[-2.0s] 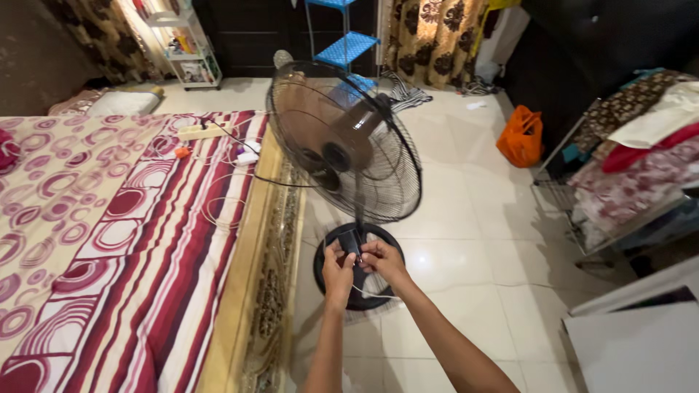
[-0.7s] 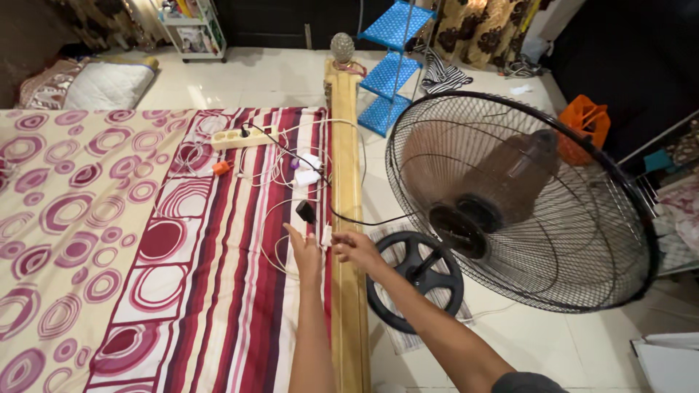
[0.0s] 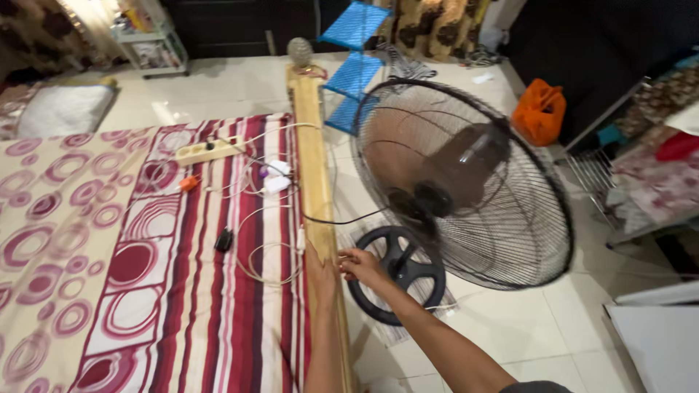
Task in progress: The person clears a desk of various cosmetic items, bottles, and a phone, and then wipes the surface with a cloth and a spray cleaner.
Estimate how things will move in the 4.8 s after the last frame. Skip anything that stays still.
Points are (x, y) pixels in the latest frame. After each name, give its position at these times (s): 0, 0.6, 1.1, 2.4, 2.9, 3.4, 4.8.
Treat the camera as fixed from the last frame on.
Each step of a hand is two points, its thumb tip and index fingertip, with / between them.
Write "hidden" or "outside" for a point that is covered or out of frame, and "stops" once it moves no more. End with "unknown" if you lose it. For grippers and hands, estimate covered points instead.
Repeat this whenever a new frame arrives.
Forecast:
left hand: (327, 260)/(308, 240) (466, 337)/(467, 327) outside/(652, 379) outside outside outside outside
right hand: (342, 263)/(338, 253) (475, 336)/(469, 329) outside outside outside outside outside

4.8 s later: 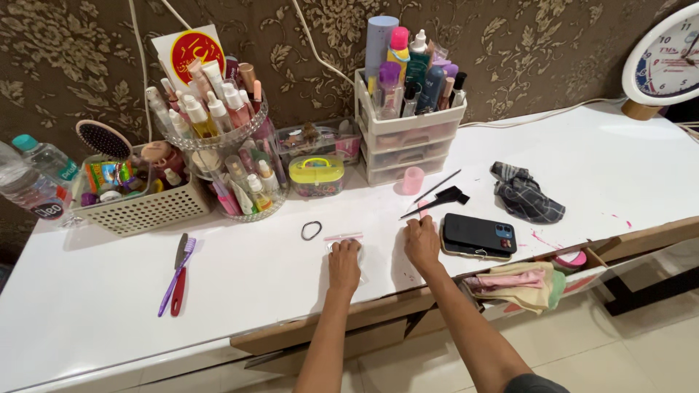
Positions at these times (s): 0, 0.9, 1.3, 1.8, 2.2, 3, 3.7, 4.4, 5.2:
beige makeup sponge: hidden (317, 204) (355, 177) (439, 88) (416, 68) (414, 75) (413, 80) stops
clear bag with pill blister: (344, 245) (338, 261) stops
dark hair ties: hidden (298, 220) (329, 199) (399, 147) (402, 137) (389, 150) (373, 178) (321, 202) (295, 229)
small pink plastic cup: (411, 180) (411, 180) (411, 180) (411, 180) (411, 180) (411, 180) (409, 181) (372, 193) (356, 216)
left hand: (350, 260)/(358, 247) (294, 224)/(293, 214) (325, 201)/(326, 189) (392, 144)/(395, 135) (397, 136)/(400, 128) (385, 148)/(388, 142) (368, 177)/(376, 175) (318, 206)/(323, 201) (305, 248)/(302, 232)
right hand: (408, 229)/(409, 222) (316, 209)/(327, 193) (350, 183)/(364, 172) (438, 95)/(453, 77) (417, 71)/(422, 57) (406, 85)/(415, 76) (410, 191)/(413, 177) (375, 200)/(378, 199) (353, 228)/(350, 212)

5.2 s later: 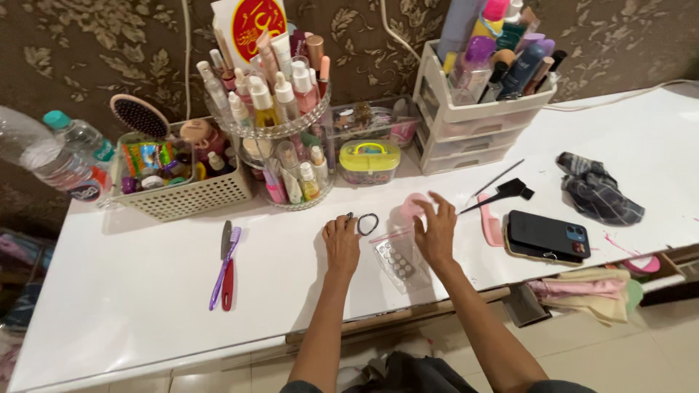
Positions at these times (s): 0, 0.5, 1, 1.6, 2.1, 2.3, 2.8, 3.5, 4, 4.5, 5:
clear bag with pill blister: (399, 261) (399, 261) (404, 252) (404, 256) (406, 258) (409, 254) (419, 243) (367, 218) (321, 230) (233, 189) (192, 141)
dark hair ties: (349, 217) (358, 219) (384, 235) (391, 247) (393, 246) (394, 245) (382, 235) (373, 276) (355, 268) (267, 250) (218, 251)
single black hair tie: (367, 224) (367, 227) (396, 256) (396, 256) (396, 256) (396, 256) (396, 256) (374, 283) (357, 272) (266, 255) (259, 252)
left hand: (359, 237)/(355, 220) (358, 235)/(364, 217) (384, 234)/(383, 225) (393, 252)/(391, 236) (387, 248)/(385, 242) (388, 244)/(387, 240) (382, 233)/(378, 227) (367, 266)/(368, 263) (348, 271)/(344, 251) (269, 245)/(259, 235) (225, 251)/(215, 244)
right hand: (415, 221)/(414, 205) (371, 233)/(372, 227) (415, 242)/(419, 236) (405, 259)/(417, 242) (408, 258)/(415, 242) (410, 257)/(417, 238) (428, 237)/(426, 224) (378, 220)/(382, 201) (333, 221)/(328, 212) (250, 206)/(235, 176) (207, 170)/(199, 132)

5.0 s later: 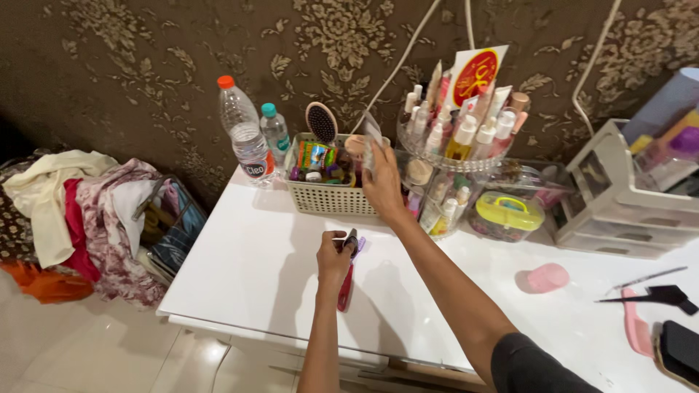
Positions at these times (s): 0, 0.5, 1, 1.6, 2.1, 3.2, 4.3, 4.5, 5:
clear bag with pill blister: (371, 144) (380, 157) (388, 155) hidden hidden hidden hidden hidden hidden
dark hair ties: (349, 242) (342, 248) (372, 242) (510, 276) (562, 318) (543, 300) stops
single black hair tie: (385, 255) (379, 250) (374, 246) (509, 281) (563, 324) (530, 305) stops
thin makeup brush: (650, 277) (650, 277) (650, 277) (650, 277) (650, 277) (628, 251) (592, 256) (595, 256) (589, 236)
black hair dye brush: (659, 296) (659, 296) (659, 296) (659, 296) (659, 296) (659, 296) (648, 269) (666, 257) (637, 270)
left hand: (350, 244)/(343, 236) (347, 246)/(350, 241) (371, 244)/(378, 237) (506, 273)/(510, 262) (552, 307)/(562, 302) (646, 278)/(639, 252) (629, 263)/(626, 265) (631, 264)/(630, 262) (621, 252)/(616, 248)
right hand: (367, 171)/(373, 138) (367, 184)/(374, 157) (387, 207)/(381, 193) (546, 262)/(544, 253) (643, 295)/(646, 287) (663, 255)/(665, 250) (675, 273)/(673, 268) (687, 271)/(692, 266) (685, 274)/(669, 271)

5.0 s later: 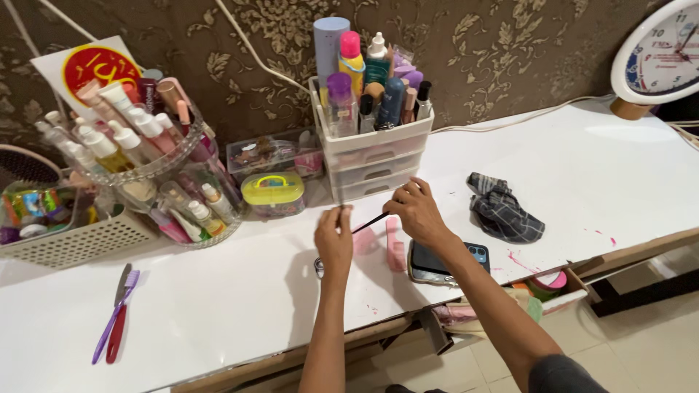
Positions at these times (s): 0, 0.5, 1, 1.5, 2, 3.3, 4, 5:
thin makeup brush: (341, 202) (346, 211) (310, 221) (273, 240) (174, 262) outside hidden hidden
black hair dye brush: (380, 217) (354, 195) (317, 208) (275, 222) (175, 242) (22, 153) (65, 139) (75, 169)
pink comb: (394, 245) (394, 245) (387, 253) (382, 201) (189, 283) (39, 184) (68, 161) (88, 182)
left hand: (345, 209)/(347, 207) (345, 229)/(347, 222) (312, 246)/(314, 234) (276, 257)/(283, 245) (181, 284)/(193, 276) (35, 198)/(32, 194) (57, 168)/(52, 167) (63, 180)/(43, 167)
right hand: (400, 209)/(389, 211) (397, 204)/(392, 195) (399, 238)/(394, 231) (401, 214)/(398, 204) (203, 305)/(204, 294) (63, 212)/(61, 205) (84, 178)/(85, 174) (113, 187)/(115, 184)

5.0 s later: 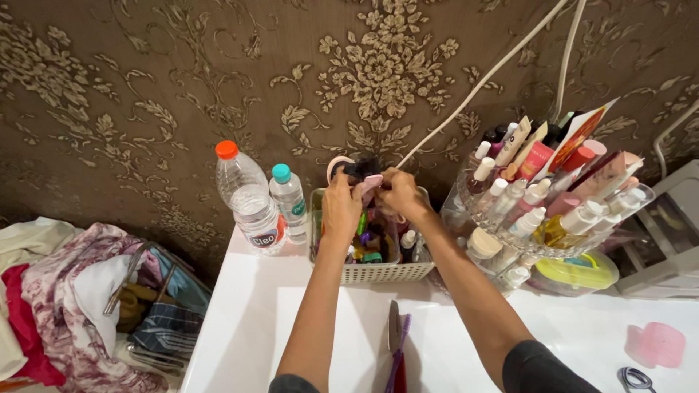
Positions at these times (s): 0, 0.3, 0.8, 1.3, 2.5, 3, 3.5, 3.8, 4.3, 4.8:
black hair dye brush: (364, 169) (364, 165) (375, 182) stops
pink comb: (370, 186) (370, 183) (370, 192) (370, 201) stops
purple toothbrush: (399, 351) (399, 351) (399, 351) (399, 351) (395, 367) (401, 354) (375, 305) (390, 312) (402, 325) (401, 311)
red-handled knife: (395, 349) (395, 349) (395, 349) (395, 349) (392, 358) (396, 359) (367, 308) (377, 322) (322, 340) (261, 275)
left hand: (362, 183)/(347, 164) (366, 173)/(350, 160) (363, 186)/(364, 180) (367, 198)/(372, 188) (372, 316)/(374, 309) (343, 317)/(354, 311) (373, 323)/(370, 304) (371, 306)/(366, 300) (317, 316)/(311, 316) (252, 296)/(250, 272)
right hand: (378, 192)/(378, 188) (377, 186)/(376, 180) (387, 186)/(380, 172) (397, 201)/(392, 188) (400, 368)/(385, 363) (400, 354)/(393, 351) (386, 317)/(385, 303) (382, 307)/(386, 299) (399, 316)/(386, 318) (392, 302)/(391, 303)

